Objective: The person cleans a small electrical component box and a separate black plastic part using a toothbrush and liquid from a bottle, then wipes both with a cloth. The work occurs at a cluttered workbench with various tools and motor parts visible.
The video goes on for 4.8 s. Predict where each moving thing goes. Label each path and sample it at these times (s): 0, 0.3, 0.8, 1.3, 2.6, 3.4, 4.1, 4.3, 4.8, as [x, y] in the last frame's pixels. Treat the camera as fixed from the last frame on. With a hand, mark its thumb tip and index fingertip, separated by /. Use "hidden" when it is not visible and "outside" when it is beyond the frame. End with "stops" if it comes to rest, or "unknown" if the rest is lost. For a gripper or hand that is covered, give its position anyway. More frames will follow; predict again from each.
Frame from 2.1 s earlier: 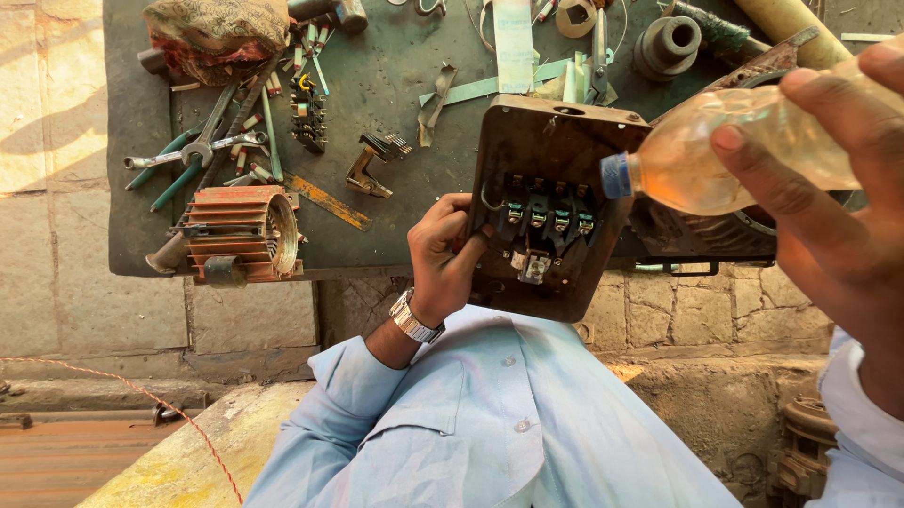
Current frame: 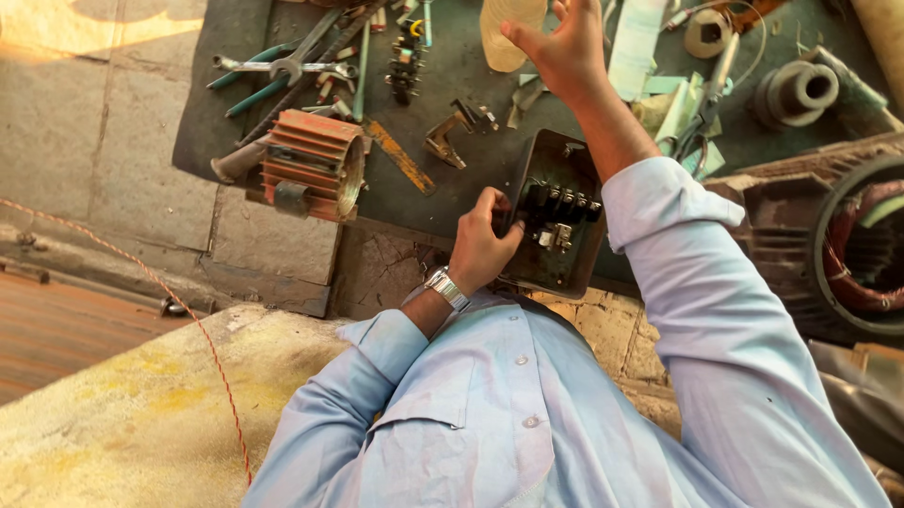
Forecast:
metal electrical switch box: [557, 214] [552, 215] [553, 205] [568, 179] [615, 143] [612, 150] [619, 139] [622, 136] [605, 126]
plastic bottle with blue cap: [511, 31] [519, 28] outside stops
yellow and red toothbrush: hidden hidden [617, 164] [658, 156] [601, 194] [582, 197] [601, 191] [603, 188] [591, 194]
left hand: [521, 220]/[505, 203] [502, 243]/[503, 202] [518, 261]/[485, 282] [523, 236]/[484, 224] [642, 134]/[671, 87] [667, 142]/[654, 100] [679, 139]/[649, 68] [684, 142]/[653, 75] [671, 127]/[637, 61]
right hand: [507, 22]/outside [509, 33]/outside [651, 131]/[659, 112] [654, 159]/[665, 140] [594, 233]/[603, 201] [574, 237]/[589, 204] [602, 231]/[606, 203] [605, 228]/[605, 203] [591, 221]/[594, 195]

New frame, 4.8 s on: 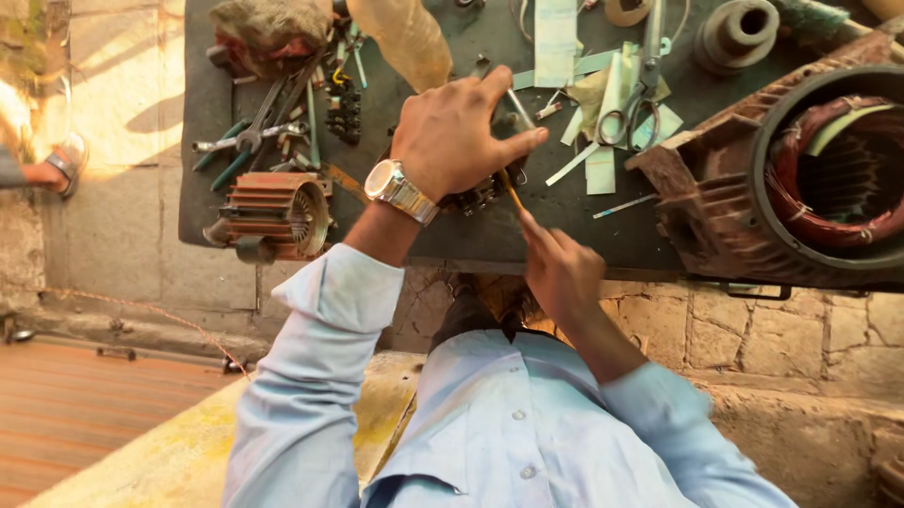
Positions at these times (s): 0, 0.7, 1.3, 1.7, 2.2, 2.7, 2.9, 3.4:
yellow and red toothbrush: [518, 206] [510, 205] [510, 204] [518, 216] [504, 207] [506, 208] [501, 195] [504, 194]
left hand: [543, 136]/[503, 84] [537, 130]/[494, 78] [542, 134]/[491, 91] [542, 129]/[496, 74] [540, 129]/[493, 80] [543, 132]/[494, 81] [542, 127]/[491, 87] [533, 117]/[489, 74]

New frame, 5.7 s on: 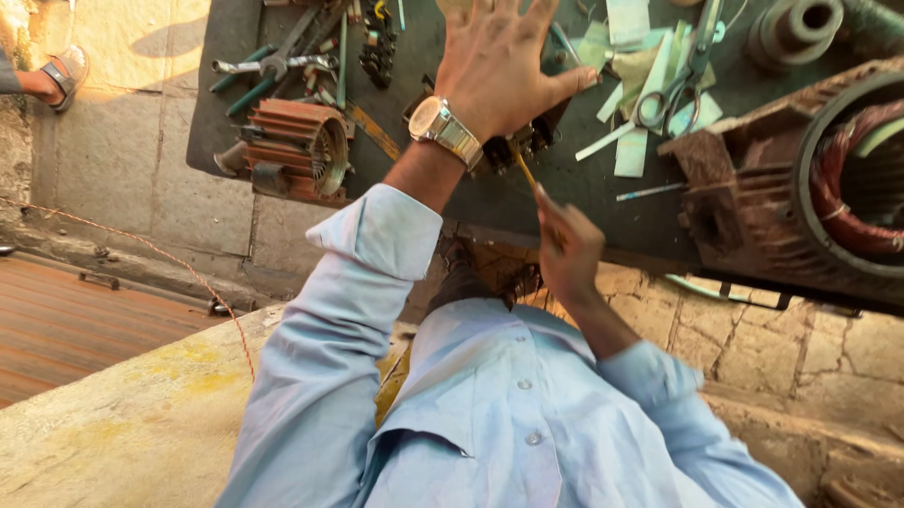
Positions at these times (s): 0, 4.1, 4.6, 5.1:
yellow and red toothbrush: [530, 178] [521, 189] [513, 189] [501, 167]
right hand: [540, 204]/[537, 174] [523, 210]/[521, 178] [521, 217]/[514, 181] [530, 214]/[514, 180]

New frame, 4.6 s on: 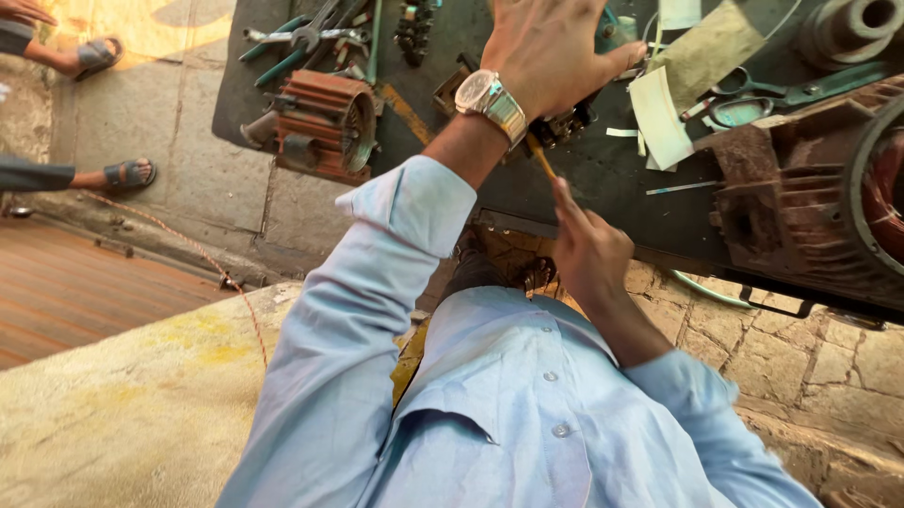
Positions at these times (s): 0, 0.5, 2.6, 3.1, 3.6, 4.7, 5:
yellow and red toothbrush: [549, 172] [538, 149] [533, 161] [528, 163] [536, 185] [542, 136] [558, 159]
right hand: [554, 201]/[551, 164] [563, 199]/[551, 163] [548, 193]/[541, 166] [542, 189]/[532, 163] [549, 206]/[540, 183] [546, 179]/[538, 148] [575, 196]/[570, 168]

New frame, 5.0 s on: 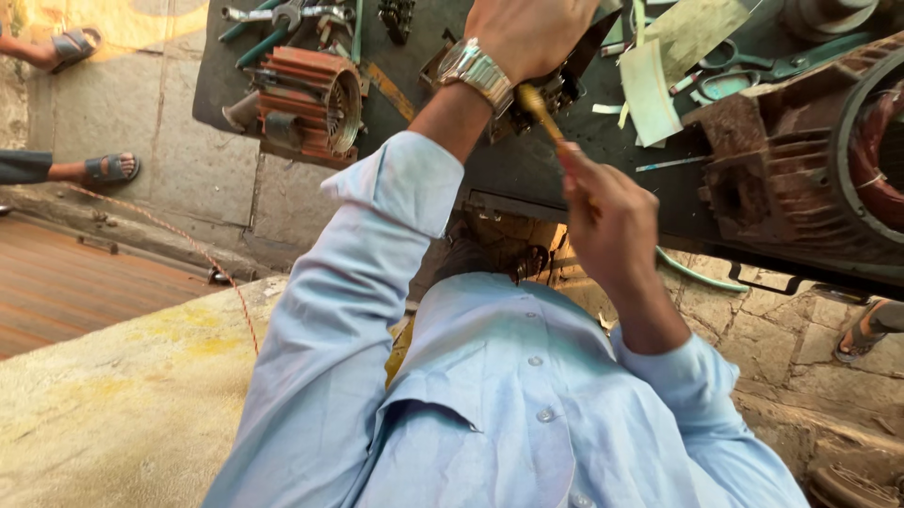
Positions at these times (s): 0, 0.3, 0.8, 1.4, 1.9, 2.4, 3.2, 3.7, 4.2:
metal electrical switch box: [554, 71] [546, 71] [547, 69] [552, 73] [549, 74] [543, 71] [533, 66] [557, 70] [548, 84]
yellow and red toothbrush: [552, 131] [570, 101] [570, 116] [573, 83] [573, 89] [602, 134] [570, 122] [688, 77] [597, 40]
right hand: [570, 168]/[565, 140] [595, 146]/[586, 113] [584, 143]/[574, 114] [583, 130]/[574, 103] [571, 121]/[564, 98] [608, 161]/[602, 133] [556, 184]/[559, 148] [663, 130]/[689, 94] [603, 96]/[619, 32]

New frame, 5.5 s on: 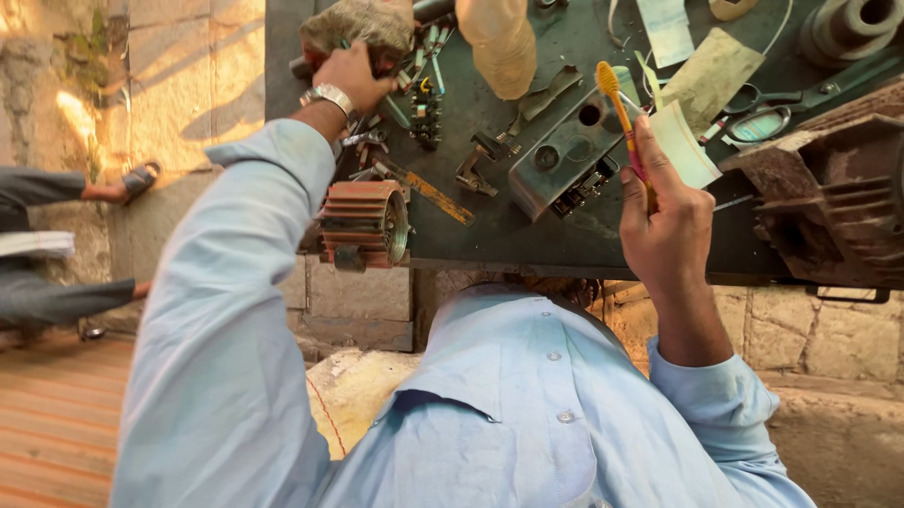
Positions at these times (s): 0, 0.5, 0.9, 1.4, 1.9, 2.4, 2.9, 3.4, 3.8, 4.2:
metal electrical switch box: [568, 155] [568, 155] [568, 155] [568, 155] [566, 153] [551, 189] [531, 184] stops
yellow and red toothbrush: [627, 130] [636, 131] [640, 138] [689, 148] [648, 192] [611, 218] [586, 218] stops
left hand: [389, 87]/[357, 60] [383, 21]/outside unknown
right hand: [627, 169]/[646, 113] [637, 175]/[657, 117] [640, 176]/[660, 119] [686, 189]/[702, 144] [669, 225]/[662, 200] [624, 246]/[612, 221] [606, 249]/[597, 221] stops

